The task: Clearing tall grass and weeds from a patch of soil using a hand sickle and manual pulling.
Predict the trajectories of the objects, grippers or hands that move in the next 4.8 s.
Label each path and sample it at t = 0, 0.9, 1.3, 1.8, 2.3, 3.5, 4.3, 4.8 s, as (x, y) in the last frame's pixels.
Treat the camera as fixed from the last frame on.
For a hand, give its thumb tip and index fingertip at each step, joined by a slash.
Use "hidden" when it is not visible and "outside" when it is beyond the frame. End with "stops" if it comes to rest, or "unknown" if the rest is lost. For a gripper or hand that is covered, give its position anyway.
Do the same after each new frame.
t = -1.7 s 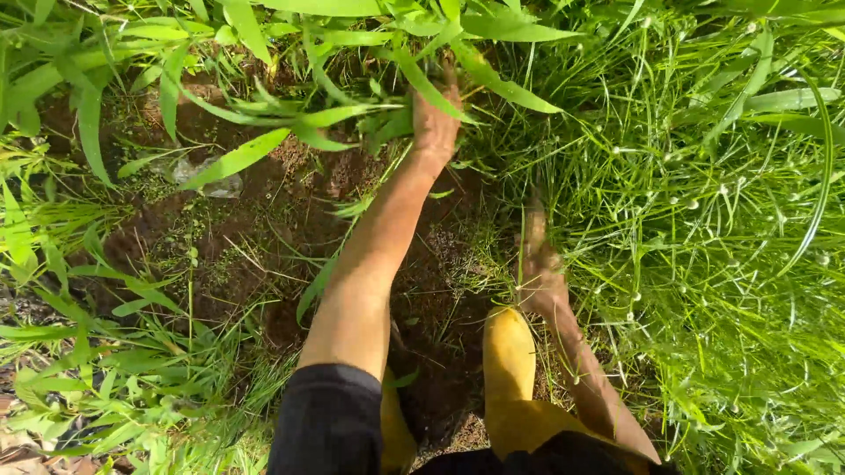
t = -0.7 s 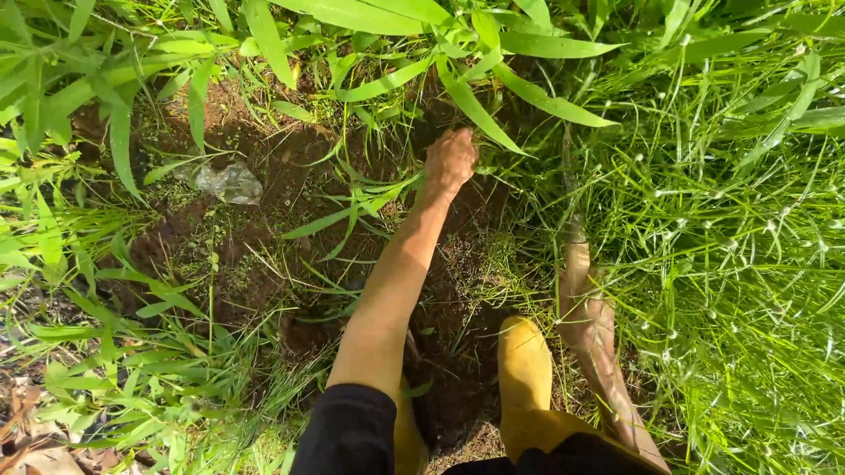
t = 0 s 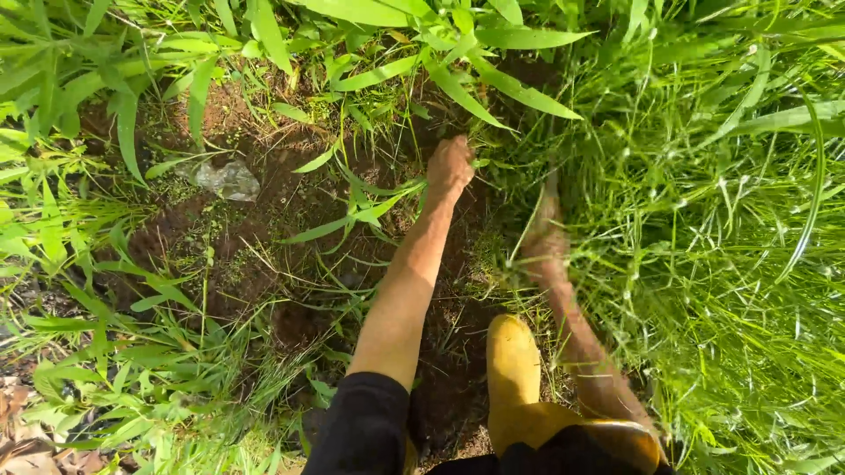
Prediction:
hand sickle with wooden handle: (551, 182) (525, 184) (545, 180) (536, 215) (526, 197) (517, 198) (520, 206) (507, 209)
bunch of leafy weeds and grass: (403, 193) (409, 210) (420, 226) (421, 237) (417, 212) (448, 227) (450, 232) (451, 225)
left hand: (476, 153)/(470, 150) (475, 162)/(468, 156) (471, 160)/(464, 156) (460, 173)/(464, 176) (454, 160)/(458, 164) (455, 169)/(456, 174) (460, 184)/(460, 193) (463, 176)/(460, 182)
right hand: (546, 232)/(549, 216) (510, 211)/(527, 192) (521, 217)/(548, 217) (512, 255)/(512, 267) (502, 231)/(515, 241) (510, 234)/(527, 234) (502, 253)/(509, 258) (496, 265)/(497, 267)

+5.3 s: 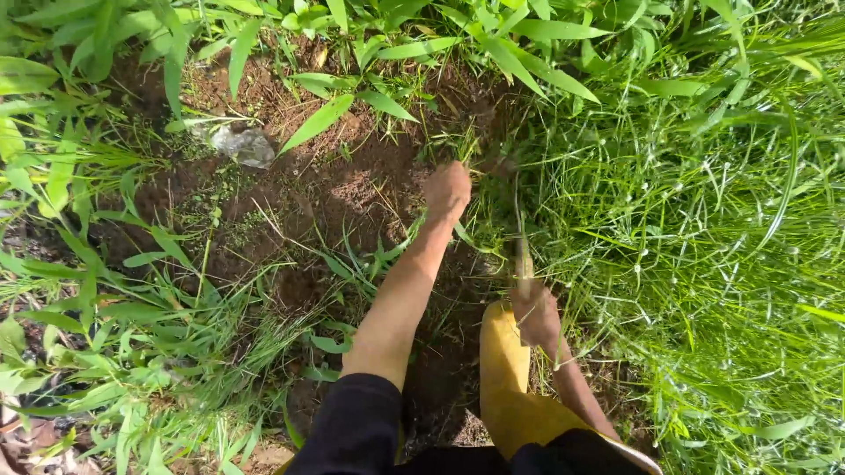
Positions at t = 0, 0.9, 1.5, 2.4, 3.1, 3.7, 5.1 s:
hand sickle with wooden handle: (522, 237) (510, 185) (502, 196) (511, 219) (489, 286) (475, 232) (405, 303)
bunch of leafy weeds and grass: (452, 222) (449, 223) (446, 230) (436, 240) (342, 275) (262, 321) (194, 391)
left hand: (467, 167)/(464, 186) (457, 172)/(458, 186) (453, 177)/(454, 194) (468, 204)/(465, 219) (347, 265)/(359, 232) (283, 305)/(273, 277) (266, 282)/(284, 293)
right hand: (511, 297)/(517, 296) (489, 240)/(487, 240) (493, 249)/(507, 241) (515, 282)/(519, 287) (542, 318)/(549, 325) (478, 286)/(491, 281) (461, 357)/(465, 339)

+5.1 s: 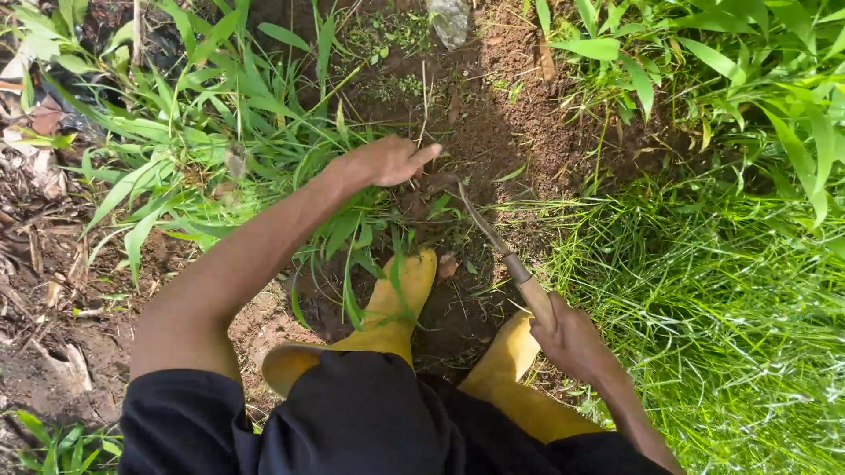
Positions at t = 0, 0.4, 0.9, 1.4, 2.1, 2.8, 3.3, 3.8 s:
hand sickle with wooden handle: (506, 255) (463, 240) (603, 228) (580, 213) (572, 221) (579, 157) (632, 190) (649, 179)
bunch of leafy weeds and grass: (337, 198) (300, 187) (316, 169) stops
left hand: (440, 150)/(419, 169) (381, 146)/(359, 170) (400, 171)/(387, 168) (486, 239)/(482, 229) (443, 233)/(451, 226) (494, 186)/(500, 188) unknown
right hand: (530, 331)/(537, 319) (497, 313)/(501, 296) (575, 291)/(577, 287) (554, 252)/(555, 264) (575, 289)/(570, 290) (573, 214)/(579, 211) (619, 252)/(603, 261) (621, 219)/(616, 217)

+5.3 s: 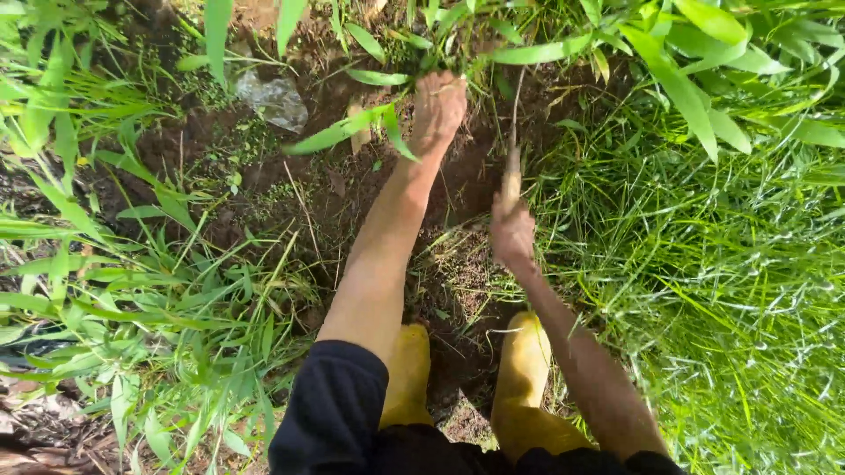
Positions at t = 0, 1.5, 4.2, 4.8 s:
hand sickle with wooden handle: (514, 148) (490, 224) (621, 248) (593, 228)
long-stemmed broadleaf weed clump: (396, 106) (221, 364) hidden hidden
tuft of thin grass: hidden hidden (572, 190) (558, 174)
left hand: (443, 76)/(442, 67) (200, 427)/(204, 446) (548, 131)/(564, 141) (545, 167)/(532, 139)
right hand: (521, 201)/(504, 182) (494, 283)/(500, 286) (590, 274)/(578, 279) (545, 275)/(549, 266)

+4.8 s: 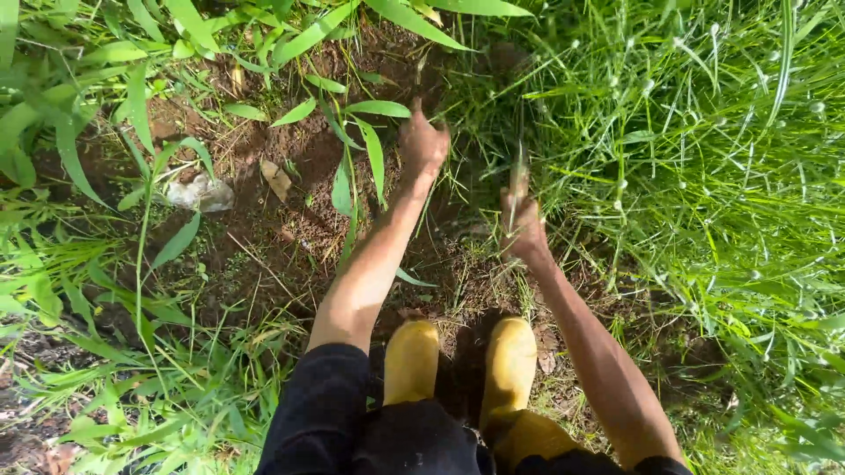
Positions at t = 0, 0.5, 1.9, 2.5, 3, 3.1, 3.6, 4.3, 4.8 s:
hand sickle with wooden handle: (520, 148) (511, 180) (507, 173) (528, 193) (522, 182) (518, 175) (523, 205) (510, 156) (499, 167)
tuft of thin grass: (459, 119) (449, 145) (438, 147) (454, 166) (454, 157) (456, 157) (459, 167) (462, 167) (458, 175)
left hand: (444, 119)/(422, 103) (445, 176)/(447, 190) (422, 175)/(428, 184) (417, 177)/(390, 144) (423, 168)/(413, 160) (434, 171)/(419, 167) (425, 169)/(423, 166) (439, 171)/(431, 161) (419, 107)/(412, 74)
right hand: (500, 213)/(504, 203) (500, 236)/(502, 244) (497, 231)/(506, 240) (526, 254)/(535, 254) (530, 245)/(538, 240) (520, 230)/(522, 222) (531, 269)/(537, 261) (495, 215)/(496, 217) (501, 234)/(503, 232)

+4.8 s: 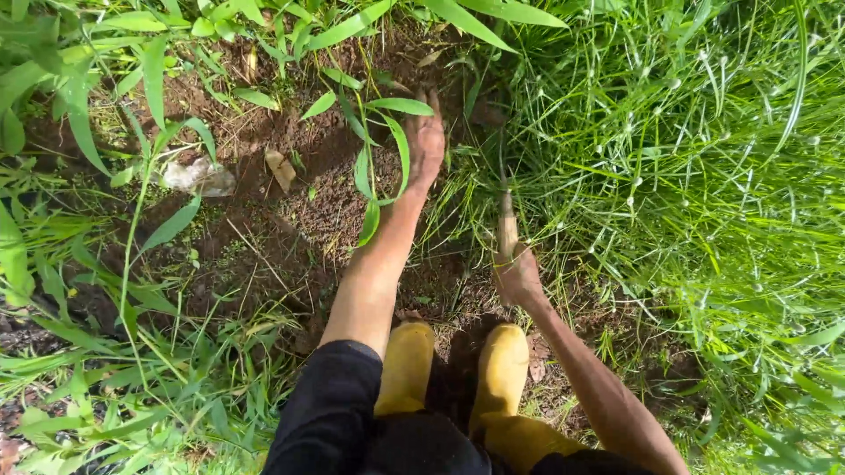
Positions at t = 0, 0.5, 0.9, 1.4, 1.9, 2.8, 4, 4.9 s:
hand sickle with wooden handle: (504, 187) (523, 209) (493, 162) (496, 152) (486, 162) (479, 159) (491, 141) (473, 169)
tuft of thin grass: (465, 191) (455, 185) (451, 175) (452, 181) (443, 178) (440, 189) stops
left hand: (431, 122)/(429, 90) (418, 151)/(427, 159) (425, 156)/(420, 148) (422, 171)/(414, 144) (419, 135)/(417, 134) (446, 139)/(415, 142) (424, 159)/(410, 129) (420, 114)/(422, 113)
right hand: (502, 252)/(504, 250) (518, 272)/(517, 274) (486, 203)/(488, 208) (488, 214)/(493, 204) (478, 216)/(481, 212) (466, 224)/(467, 229) (489, 201)/(485, 199) (473, 210)/(471, 215)

